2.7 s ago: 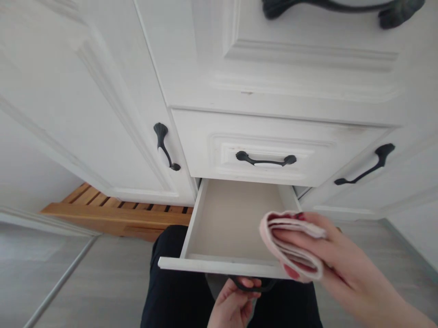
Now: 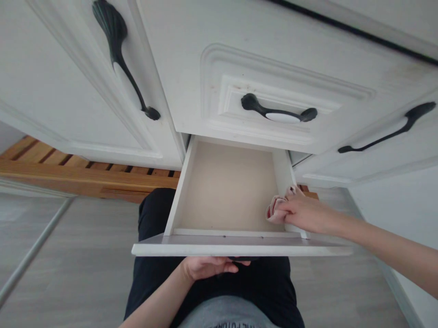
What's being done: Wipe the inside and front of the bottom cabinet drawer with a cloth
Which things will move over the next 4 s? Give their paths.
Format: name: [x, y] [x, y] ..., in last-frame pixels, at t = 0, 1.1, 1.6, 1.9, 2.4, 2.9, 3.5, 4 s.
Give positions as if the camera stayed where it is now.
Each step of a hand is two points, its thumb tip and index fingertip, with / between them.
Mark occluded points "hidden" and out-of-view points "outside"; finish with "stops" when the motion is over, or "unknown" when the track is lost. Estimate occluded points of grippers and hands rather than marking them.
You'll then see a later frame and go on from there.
pink and white cloth: [279, 208] [198, 156] [215, 189] [210, 199] [200, 219] [231, 151] [237, 154] [266, 157]
white drawer with black handle: [234, 219] [233, 223] [241, 222] [237, 223] [239, 223] [238, 224] [234, 227] [236, 228]
left hand: [226, 262]/[240, 256] [224, 257]/[241, 243] [224, 263]/[240, 243] [220, 258]/[237, 242] [217, 247]/[229, 236] [224, 261]/[239, 253] [227, 278]/[238, 280] [231, 271]/[234, 271]
right hand: [285, 217]/[286, 223] [198, 163]/[193, 159] [211, 176]/[199, 173] unknown

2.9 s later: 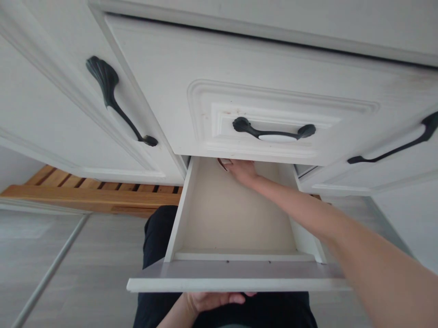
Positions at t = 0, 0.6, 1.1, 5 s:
pink and white cloth: [233, 165] [239, 169] [270, 168] [191, 297]
left hand: [229, 292]/[246, 280] [236, 306]/[248, 308] [241, 297]/[244, 296] unknown
right hand: [230, 168]/[221, 166] [242, 173]/[237, 173] [261, 171]/[262, 165] [150, 318]/[148, 265]

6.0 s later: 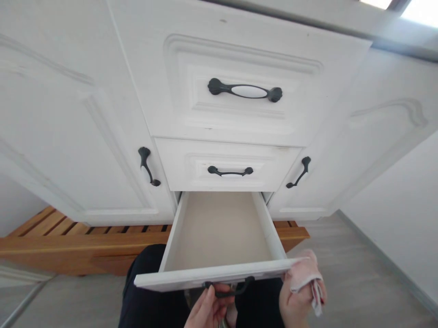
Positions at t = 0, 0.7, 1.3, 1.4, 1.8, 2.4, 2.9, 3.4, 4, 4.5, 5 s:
pink and white cloth: [307, 277] [285, 226] [200, 197] [185, 192] [185, 215] [180, 210] [239, 202] [259, 224] [210, 216] [237, 218] [263, 222]
white drawer with black handle: [224, 255] [224, 213] [220, 204] stops
left hand: [213, 283]/[224, 285] [216, 227]/[220, 225] [208, 264]/[211, 263] [213, 278]/[213, 277] [211, 284]/[213, 281] [213, 284]/[215, 283] [212, 287]/[214, 286] stops
right hand: [288, 271]/[293, 263] [280, 233]/[287, 218] [192, 205]/[184, 195] [176, 205]/[166, 198] [180, 223]/[167, 215] [168, 229]/[162, 226] [239, 211]/[223, 208] [255, 227]/[243, 224] [198, 226]/[197, 223] [229, 225]/[222, 221] [252, 230]/[244, 226]

